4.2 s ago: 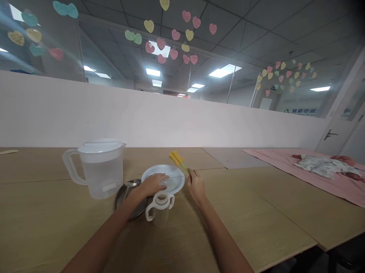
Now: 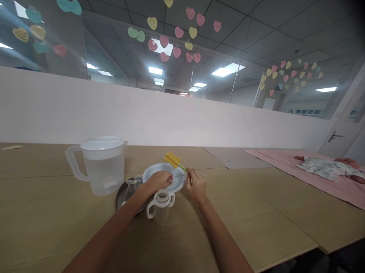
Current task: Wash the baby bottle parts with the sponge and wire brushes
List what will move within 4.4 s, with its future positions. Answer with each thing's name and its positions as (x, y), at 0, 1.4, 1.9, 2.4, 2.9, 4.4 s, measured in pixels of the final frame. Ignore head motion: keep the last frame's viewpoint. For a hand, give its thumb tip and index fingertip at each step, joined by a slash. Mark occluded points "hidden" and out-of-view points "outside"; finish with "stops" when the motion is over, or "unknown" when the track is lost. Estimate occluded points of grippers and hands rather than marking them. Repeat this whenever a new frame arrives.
yellow sponge brush with green handle: (178, 164) (175, 169) (174, 173) (176, 174) (169, 178) (177, 175)
clear silicone nipple: hidden (147, 168) (136, 196) stops
left hand: (170, 183)/(171, 184) (149, 162)/(149, 165) (134, 190)/(137, 193) (143, 183)/(143, 187) (150, 181)/(154, 179) (164, 186)/(161, 190)
right hand: (190, 176)/(185, 170) (190, 180)/(183, 174) (190, 177)/(185, 175) (189, 178)/(186, 179) (184, 180)/(179, 179) (195, 176)/(192, 179)

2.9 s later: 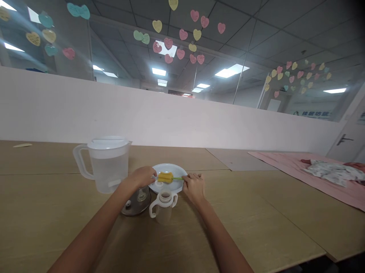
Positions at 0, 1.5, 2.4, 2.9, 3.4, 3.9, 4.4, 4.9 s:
yellow sponge brush with green handle: (172, 178) (180, 176) (179, 172) (181, 171) (180, 172) (181, 172) (180, 172) (197, 154)
white screw ring: (160, 183) (164, 182) (170, 164) (139, 185) (140, 197) stops
left hand: (153, 180)/(157, 178) (167, 186)/(164, 190) (170, 166)/(168, 166) (138, 189)/(139, 185) (142, 200)/(143, 192) (139, 192)/(137, 192) (136, 193)/(139, 192) (172, 215)/(178, 187)
right hand: (187, 181)/(182, 180) (197, 177)/(194, 179) (196, 178)/(189, 178) (198, 177)/(193, 179) (197, 177)/(193, 180) (198, 176)/(194, 179) (198, 176)/(194, 179) (204, 170)/(201, 166)

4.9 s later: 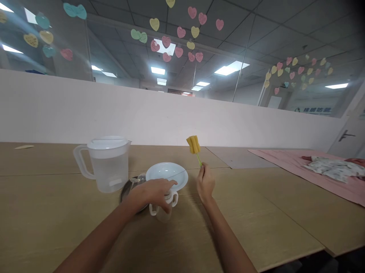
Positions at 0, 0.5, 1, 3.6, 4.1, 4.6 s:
yellow sponge brush with green handle: (197, 152) (199, 152) (180, 158) (178, 191) (179, 189) (179, 189)
clear baby bottle with white handles: (164, 206) (172, 174) (159, 158) hidden (172, 205) (172, 205)
bottle straw with white weight: (128, 198) (128, 198) (128, 198) (128, 198) (128, 198) (139, 184)
thin wire brush: (175, 175) (175, 175) (175, 175) (175, 175) (175, 175) (164, 170)
left hand: (172, 213)/(178, 186) (177, 177)/(178, 160) (164, 164)/(162, 149) unknown
right hand: (203, 168)/(201, 164) (198, 166)/(197, 166) (194, 167)/(194, 171) (192, 189)/(194, 194) (182, 172)/(186, 174) (175, 163)/(175, 163)

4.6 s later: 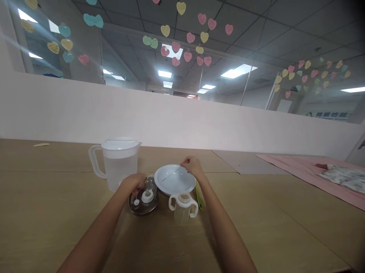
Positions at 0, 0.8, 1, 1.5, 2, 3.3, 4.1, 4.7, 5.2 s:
bottle straw with white weight: (150, 184) (169, 163) (170, 159) (172, 158) (174, 158) (172, 156) (177, 155) (167, 158) (164, 158)
thin wire brush: (174, 172) (189, 144) (196, 141) (195, 141) (189, 143) (177, 156) (195, 146) (215, 142) (179, 171)
right hand: (183, 166)/(183, 165) (191, 145)/(190, 145) (198, 138)/(193, 142) (191, 139)/(188, 149) (183, 144)/(181, 153) (178, 150)/(178, 160) (218, 135)/(208, 141) (251, 135)/(240, 139) (191, 164)/(191, 165)

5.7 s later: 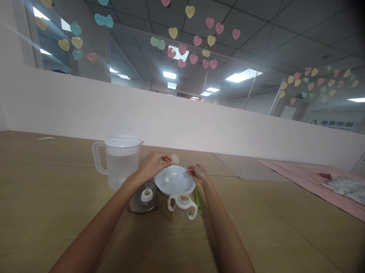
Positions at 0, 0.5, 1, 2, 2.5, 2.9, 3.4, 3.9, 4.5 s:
white screw ring: (147, 195) (147, 195) (147, 195) (147, 196) (149, 184) (150, 182) (160, 163) (178, 162) (187, 166)
clear silicone nipple: (147, 192) (147, 192) (147, 192) (147, 192) (149, 181) (150, 179) (159, 161) (176, 160) (187, 168)
bottle straw with white weight: (171, 162) (175, 163) (181, 177) (180, 168) (183, 173) (183, 180) (184, 191) (182, 208) (182, 208)
thin wire brush: (180, 175) (172, 183) stops
left hand: (173, 163)/(173, 163) (176, 161)/(175, 163) (150, 185)/(151, 186) (146, 194)/(149, 190) (146, 181)/(148, 182) (148, 178)/(151, 178) (159, 159)/(159, 161) (174, 159)/(178, 160) (186, 176)/(194, 182)
right hand: (188, 167)/(189, 165) (175, 162)/(172, 159) (179, 176)/(175, 175) (178, 162)/(176, 164) (180, 172)/(176, 173) (180, 176)/(176, 177) (187, 191)/(179, 183) (173, 171)/(176, 147) (177, 170)/(178, 157)

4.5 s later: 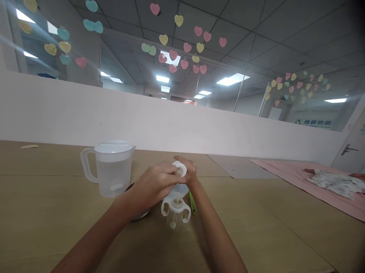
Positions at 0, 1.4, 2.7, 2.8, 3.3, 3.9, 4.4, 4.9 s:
white screw ring: (180, 169) (183, 183) (175, 196) stops
clear silicone nipple: (179, 171) (182, 178) (175, 192) stops
left hand: (177, 180)/(186, 186) (147, 184)/(146, 184) (172, 213)/(174, 202) (172, 214)/(175, 202) (172, 214)/(174, 202) (172, 214)/(177, 203) (171, 215)/(175, 202) (172, 214)/(172, 204)
right hand: (170, 174)/(171, 161) (180, 181)/(182, 179) (179, 191)/(173, 191) (178, 191)/(173, 190) (171, 191)/(183, 192) (175, 195)/(175, 186) (176, 197)/(174, 192) (182, 192)/(175, 195)

